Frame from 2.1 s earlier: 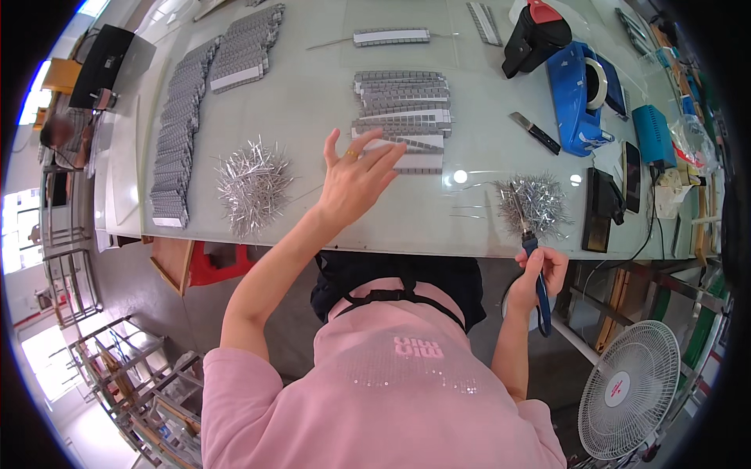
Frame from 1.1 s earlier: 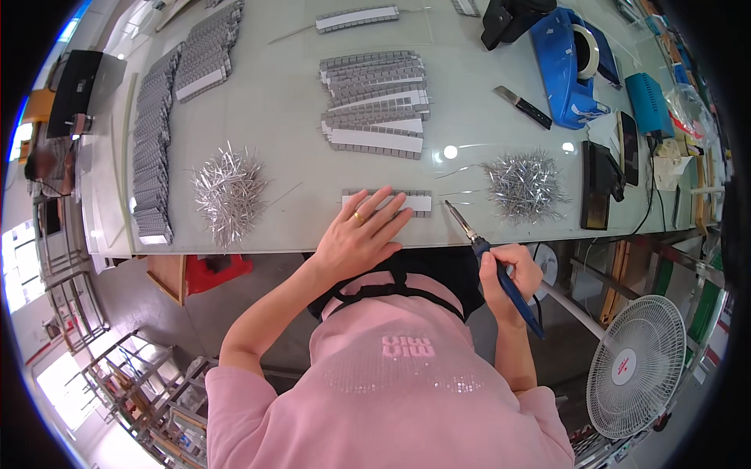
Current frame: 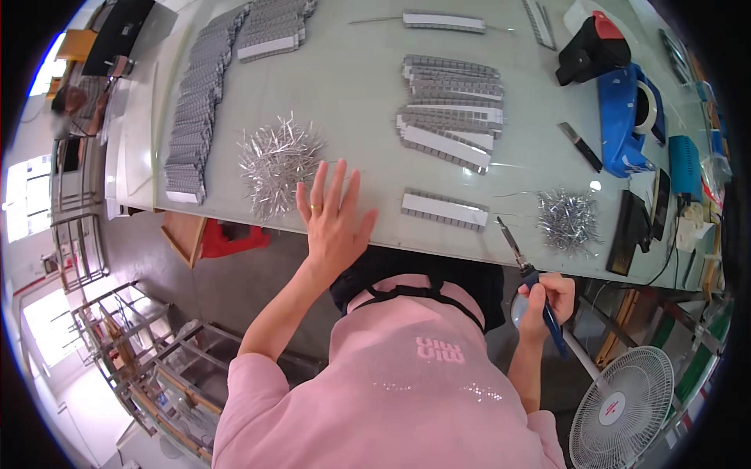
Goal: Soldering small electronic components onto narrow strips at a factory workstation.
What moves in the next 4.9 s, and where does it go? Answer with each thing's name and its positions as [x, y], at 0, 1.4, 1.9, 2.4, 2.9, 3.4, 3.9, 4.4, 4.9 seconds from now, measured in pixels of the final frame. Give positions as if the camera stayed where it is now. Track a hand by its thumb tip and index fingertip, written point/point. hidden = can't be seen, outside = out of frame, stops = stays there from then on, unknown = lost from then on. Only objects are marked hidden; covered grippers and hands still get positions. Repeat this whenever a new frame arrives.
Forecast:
blue-handled soldering iron: [532, 281] [447, 255] [539, 248] [542, 258] [574, 259] [572, 257] [561, 270] [546, 277] [525, 275]
gray strip with white band: [445, 210] [445, 210] [445, 208] [445, 218] [458, 114] [444, 26] stops
gray strip with white band: [446, 148] [446, 148] [446, 148] [446, 148] [446, 148] [446, 148] [445, 153] [434, 206] [444, 205]
left hand: [371, 213]/[363, 177] [383, 232]/[392, 208] [447, 267]/[456, 212] [444, 259]/[451, 216] [439, 132]/[463, 111] [438, 32]/[447, 21] [432, 171]/[452, 148] [431, 257]/[442, 217] [440, 252]/[458, 217]
right hand: [532, 284]/[541, 282] [439, 249]/[448, 249] [540, 247]/[546, 244] [547, 258]/[549, 255] [577, 259]/[579, 258] [579, 256]/[579, 256] [568, 269]/[569, 267] [551, 275]/[555, 274] [519, 269]/[527, 269]

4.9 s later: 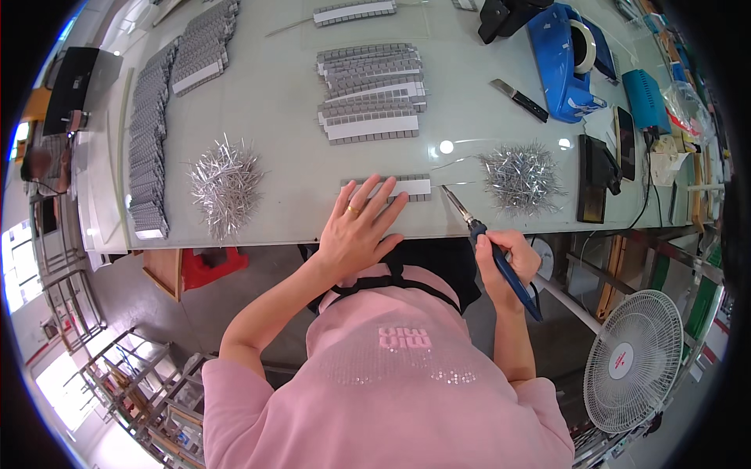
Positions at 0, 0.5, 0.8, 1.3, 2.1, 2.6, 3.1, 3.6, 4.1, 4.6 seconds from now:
blue-handled soldering iron: [487, 244] [484, 241] [480, 240] [499, 239] [426, 238] [399, 232] [418, 220] [508, 220] [515, 213] [519, 203]
gray strip with white band: [386, 189] [384, 188] [383, 188] [386, 189] [386, 189] [386, 189] [386, 189] [391, 189] [396, 227] [343, 9]
right hand: [479, 238]/[489, 237] [476, 236]/[486, 236] [471, 234]/[481, 233] [502, 233]/[505, 236] [424, 234]/[433, 232] [391, 228]/[400, 224] [408, 214]/[418, 215] [514, 216]/[515, 215] [523, 207]/[521, 207] [519, 208]/[531, 201]

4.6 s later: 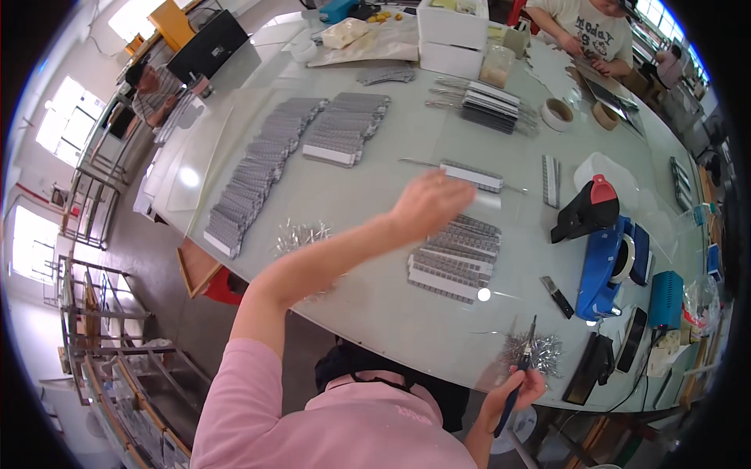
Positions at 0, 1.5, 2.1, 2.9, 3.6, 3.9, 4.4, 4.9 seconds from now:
blue-handled soldering iron: [522, 372] [522, 370] [512, 365] [518, 389] [481, 385] [486, 386] [484, 387] [501, 390]
gray strip with white band: [444, 285] [444, 285] [441, 283] [423, 314] [424, 313] [427, 318] [431, 320] [434, 321]
left hand: [457, 206]/[470, 195] [456, 295]/[468, 280] [437, 292]/[449, 279] [453, 362]/[475, 345] [420, 351]/[440, 331] [418, 352]/[440, 334] unknown
right hand: [520, 375]/[533, 372] [523, 368]/[535, 365] [510, 365]/[522, 364] [514, 389]/[530, 390] [480, 380]/[484, 385] [485, 380]/[490, 384] [481, 380]/[488, 384] [497, 387]/[503, 388]

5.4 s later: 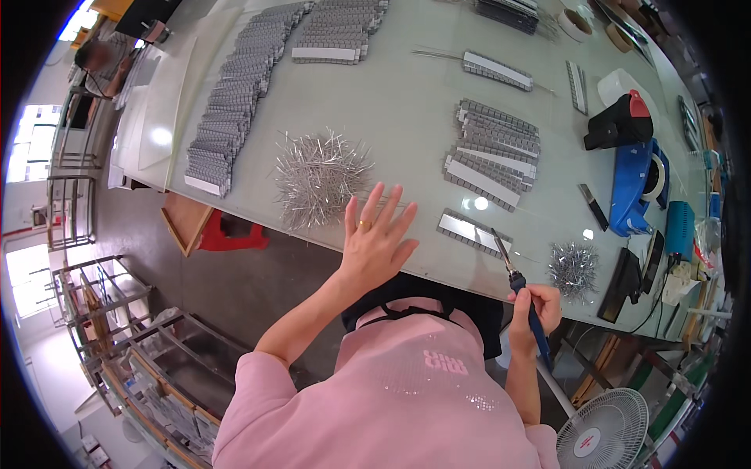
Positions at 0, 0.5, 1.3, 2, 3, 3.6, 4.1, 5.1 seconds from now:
blue-handled soldering iron: [521, 292] [494, 285] [490, 277] [482, 275] [478, 272] [544, 302] [549, 300] [548, 291]
gray strip with white band: [474, 233] [474, 233] [474, 233] [474, 233] [474, 233] [473, 236] [466, 276] [506, 71]
left hand: [410, 241]/[410, 209] [411, 249]/[415, 213] [405, 262]/[412, 226] unknown
right hand: [523, 292]/[529, 291] [492, 282]/[500, 280] [484, 273]/[493, 271] [477, 269]/[485, 268] [474, 267]/[481, 269] [548, 300]/[550, 300] [552, 300]/[554, 300] [546, 294]/[553, 294]

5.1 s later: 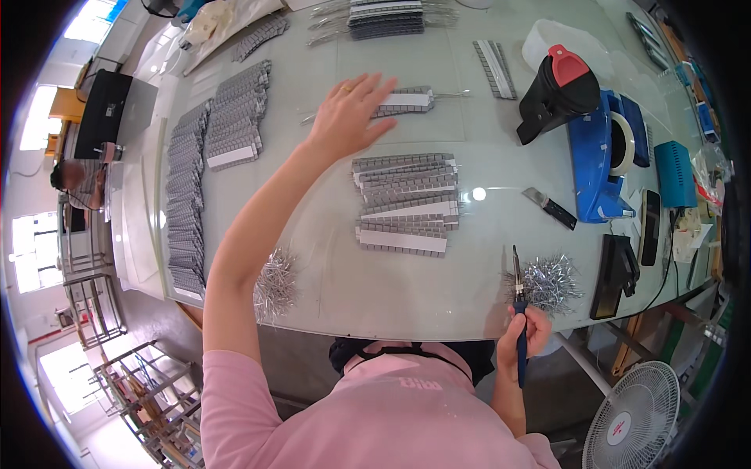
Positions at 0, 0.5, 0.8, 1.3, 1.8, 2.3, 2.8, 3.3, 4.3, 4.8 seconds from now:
blue-handled soldering iron: [520, 312] [520, 313] [521, 308] [525, 317] [537, 331] [533, 330] [533, 331] [499, 343] [513, 328] [525, 339]
gray strip with white band: [402, 242] [402, 242] [402, 242] [409, 288] [407, 288] [407, 288] [407, 288] [410, 287] [420, 285] [423, 290]
left hand: [389, 114]/[390, 83] [368, 120]/[367, 87] [397, 243]/[412, 210] [417, 329]/[421, 295] [466, 319]/[480, 287] [472, 286]/[467, 269] [461, 291]/[460, 287] [420, 326]/[429, 300] [422, 324]/[437, 296] [405, 310]/[401, 277]
right hand: [517, 316]/[527, 312] [516, 315]/[526, 311] [519, 311]/[528, 307] [521, 318]/[531, 314] [536, 333]/[545, 329] [533, 331]/[541, 326] [533, 333]/[540, 330] [500, 338]/[504, 340] [512, 322]/[518, 325] [518, 334]/[525, 334]

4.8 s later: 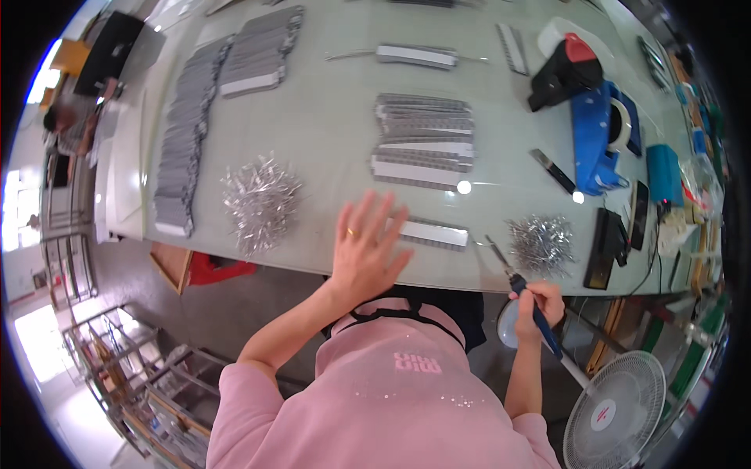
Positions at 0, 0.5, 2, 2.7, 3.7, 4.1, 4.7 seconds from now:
blue-handled soldering iron: [526, 294] [496, 282] [522, 246] [531, 282] [551, 269] [552, 266] [548, 290]
gray strip with white band: [429, 232] [429, 232] [429, 232] [423, 246] [414, 54] [412, 48] [422, 54]
gray strip with white band: [415, 174] [415, 174] [415, 174] [415, 174] [415, 174] [415, 174] [415, 218]
left hand: [406, 254]/[407, 215] [364, 231]/[358, 197] [418, 302]/[428, 259] [418, 287]/[430, 245] [411, 68]/[420, 50] [410, 75]/[419, 44] [404, 264]/[418, 226]
right hand: [519, 289]/[526, 288] [496, 280]/[502, 277] [521, 246]/[525, 240] [539, 278]/[538, 275] [560, 265]/[557, 266] [560, 263]/[557, 262] [555, 287]/[555, 284]

